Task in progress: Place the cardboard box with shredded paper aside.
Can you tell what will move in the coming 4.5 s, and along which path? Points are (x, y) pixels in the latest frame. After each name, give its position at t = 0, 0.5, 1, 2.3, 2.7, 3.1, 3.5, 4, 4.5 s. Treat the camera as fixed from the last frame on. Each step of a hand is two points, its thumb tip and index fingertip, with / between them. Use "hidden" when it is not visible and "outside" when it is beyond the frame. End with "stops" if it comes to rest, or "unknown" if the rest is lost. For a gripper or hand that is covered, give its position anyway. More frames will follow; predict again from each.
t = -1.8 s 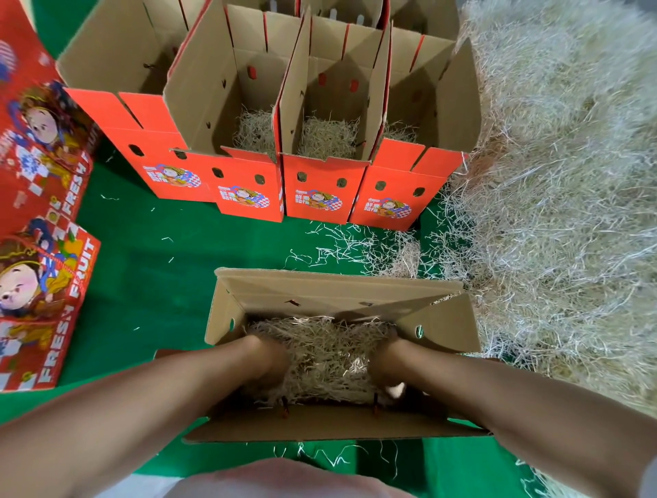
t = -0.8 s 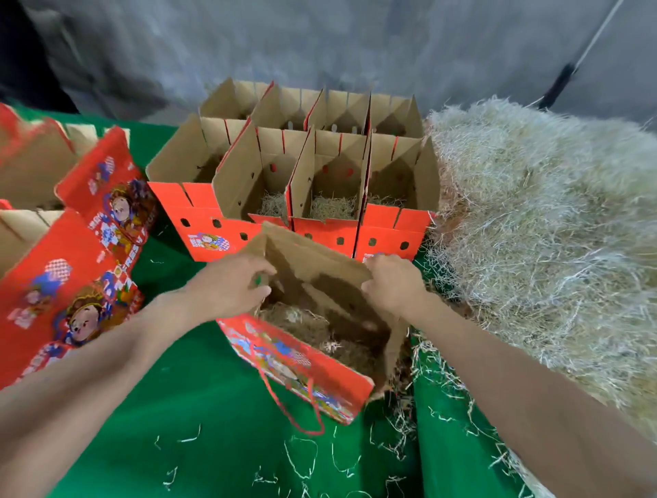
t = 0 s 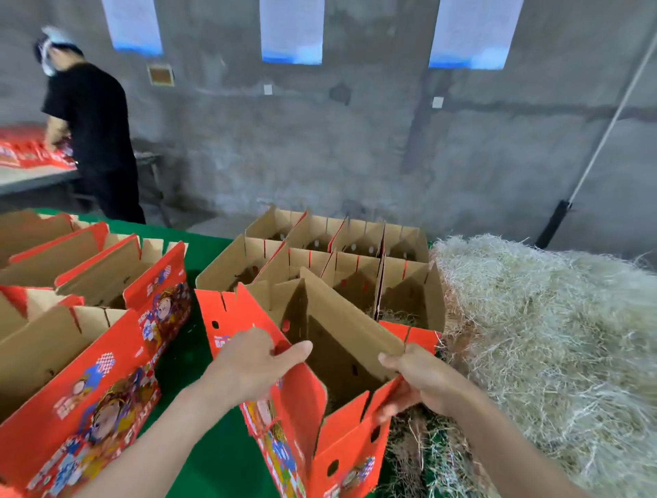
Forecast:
red cardboard fruit box: (318, 385) (355, 233) (408, 185) (409, 205) stops
red cardboard fruit box: (72, 400) (72, 400) (72, 400) (72, 400) (72, 400) (21, 400) (132, 413) (292, 473) (328, 489)
left hand: (308, 340)/(266, 366) (375, 228)/(353, 172) (384, 184)/(380, 170) (326, 240)/(327, 233) (127, 309)/(135, 302) (103, 362)/(94, 380) (107, 358)/(103, 316) (256, 392)/(257, 377) (337, 397)/(334, 394)
right hand: (376, 358)/(382, 358) (438, 227)/(433, 227) (447, 179)/(444, 169) (357, 228)/(353, 227) (209, 284)/(207, 290) (118, 327)/(143, 319) (174, 345)/(162, 337) (314, 374)/(311, 364) (382, 402)/(387, 401)

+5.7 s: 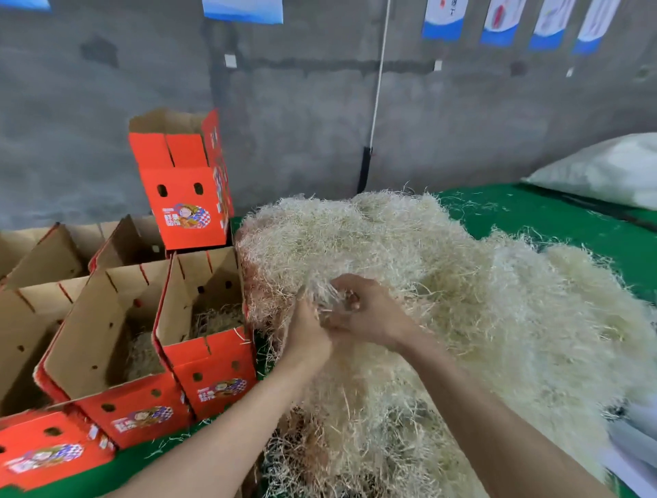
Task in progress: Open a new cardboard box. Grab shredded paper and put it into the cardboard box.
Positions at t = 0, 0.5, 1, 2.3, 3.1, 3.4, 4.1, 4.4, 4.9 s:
bunch of shredded paper: (326, 308) (326, 316) (330, 295) (290, 278) (292, 260) (317, 270) (312, 260) (308, 257) (311, 253)
left hand: (344, 321)/(314, 290) (302, 329)/(303, 309) (330, 305)/(297, 280) (324, 270)/(336, 269) (308, 311)/(308, 280) (322, 336)/(302, 336) (354, 263)/(340, 262) (331, 266)/(330, 260) (337, 273)/(337, 273)
right hand: (331, 314)/(325, 287) (379, 281)/(414, 227) (331, 263)/(340, 233) (347, 320)/(334, 293) (395, 290)/(389, 270) (367, 301)/(363, 259) (369, 314)/(374, 311) (378, 324)/(369, 297) (386, 306)/(381, 272)

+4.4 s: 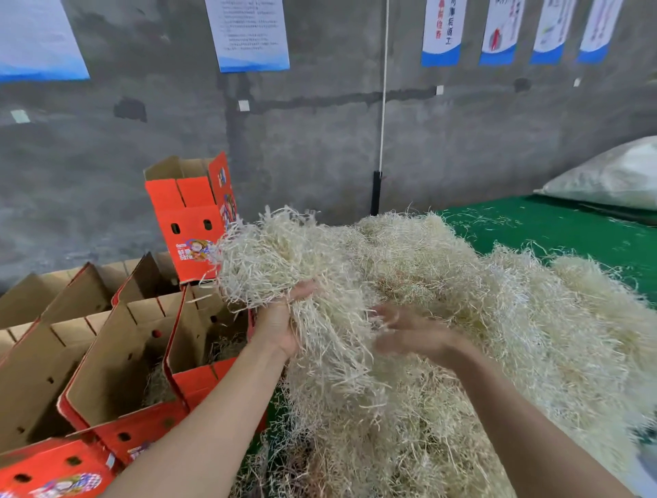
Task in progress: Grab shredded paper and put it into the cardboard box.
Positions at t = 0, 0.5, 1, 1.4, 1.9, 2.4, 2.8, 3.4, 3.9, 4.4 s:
bunch of shredded paper: (296, 282) (304, 279) (283, 278) (285, 275) (271, 283) (250, 253) (278, 271) (255, 261) (255, 244) (254, 252)
left hand: (319, 290)/(318, 285) (328, 296)/(327, 297) (291, 280)/(292, 274) (311, 289)/(311, 279) (282, 282)/(284, 281) (275, 259)/(274, 250) (294, 274)/(295, 268) (277, 272)/(276, 267) (255, 233)/(258, 229) (278, 244)/(285, 249)
right hand: (368, 345)/(360, 318) (381, 327)/(374, 293) (443, 365)/(434, 323) (351, 294)/(346, 268) (395, 334)/(391, 332) (357, 323)/(354, 332) (400, 330)/(397, 327) (348, 309)/(344, 262) (392, 363)/(394, 360) (318, 279)/(313, 269)

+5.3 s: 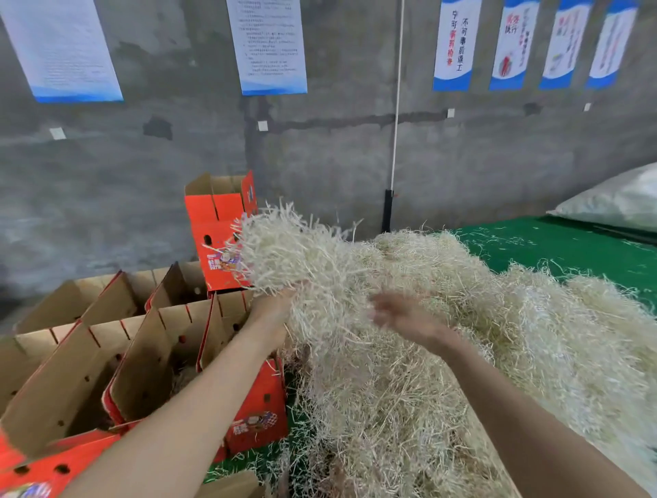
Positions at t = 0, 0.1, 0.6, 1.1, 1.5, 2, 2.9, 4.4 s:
bunch of shredded paper: (298, 267) (273, 253) (201, 358) outside outside outside outside outside
left hand: (291, 292)/(285, 294) (269, 276)/(271, 277) (188, 396)/(188, 378) outside outside outside outside outside
right hand: (368, 316)/(364, 301) (383, 357)/(375, 338) (231, 333)/(238, 298) outside/(159, 492) outside outside outside/(210, 494) outside

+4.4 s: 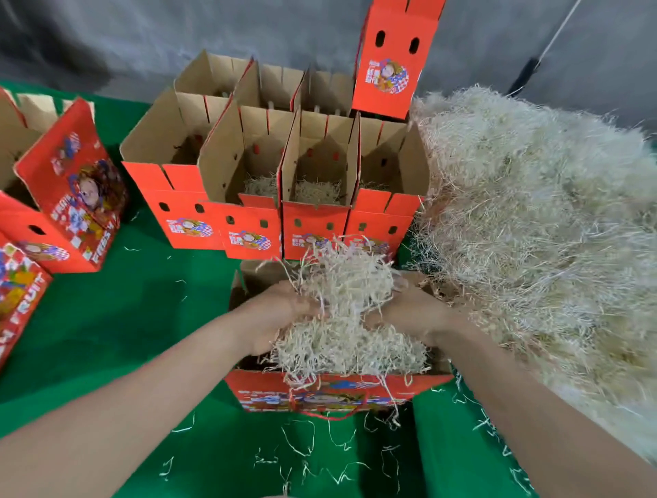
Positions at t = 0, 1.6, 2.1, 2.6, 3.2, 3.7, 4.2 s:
bunch of shredded paper: (344, 318) (331, 361) (328, 367) (327, 363) (321, 355) (322, 354) (322, 359)
left hand: (331, 312)/(331, 302) (289, 335)/(286, 334) (295, 339)/(293, 339) (291, 348)/(292, 353) (275, 315)/(274, 324) (298, 331)/(280, 323) (277, 331)/(275, 336)
right hand: (363, 324)/(362, 306) (356, 330)/(353, 331) (357, 350)/(356, 353) (348, 322)/(345, 316) (330, 317)/(335, 335) (347, 266)/(335, 280) (366, 343)/(366, 346)

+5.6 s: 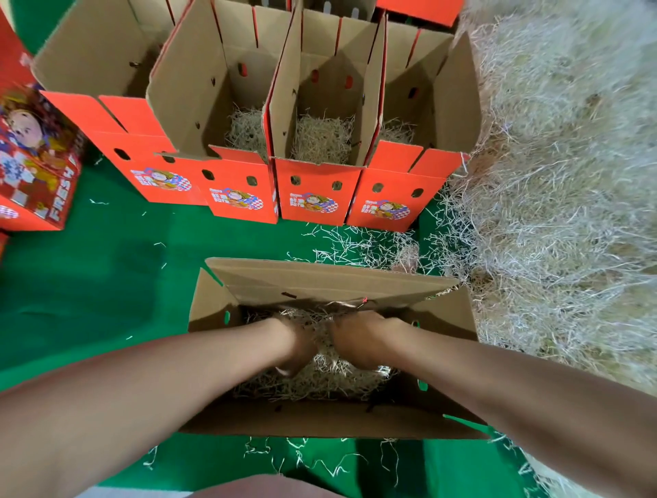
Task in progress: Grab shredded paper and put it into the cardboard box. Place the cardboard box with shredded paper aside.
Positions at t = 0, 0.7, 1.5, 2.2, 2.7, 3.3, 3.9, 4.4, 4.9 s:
red cardboard fruit box: (331, 351) (331, 351) (331, 351) (331, 351) (331, 351) (327, 349) (274, 305) (251, 321) (46, 232)
bunch of shredded paper: (318, 359) (317, 358) (328, 353) (314, 358) (314, 359) (313, 365) (274, 304) (258, 312) (108, 226)
left hand: (286, 363)/(307, 346) (275, 355)/(279, 350) (288, 375)/(311, 361) (272, 335)/(265, 334) (279, 356)/(286, 348) (308, 334)/(288, 335) (206, 270)/(200, 235) (224, 335)/(185, 281) outside
right hand: (353, 346)/(339, 336) (350, 337)/(330, 337) (387, 387)/(379, 377) (352, 342)/(345, 337) (351, 352)/(332, 347) (352, 304)/(345, 298) (338, 255)/(355, 258) (320, 273)/(320, 246) (268, 172)/(273, 140)

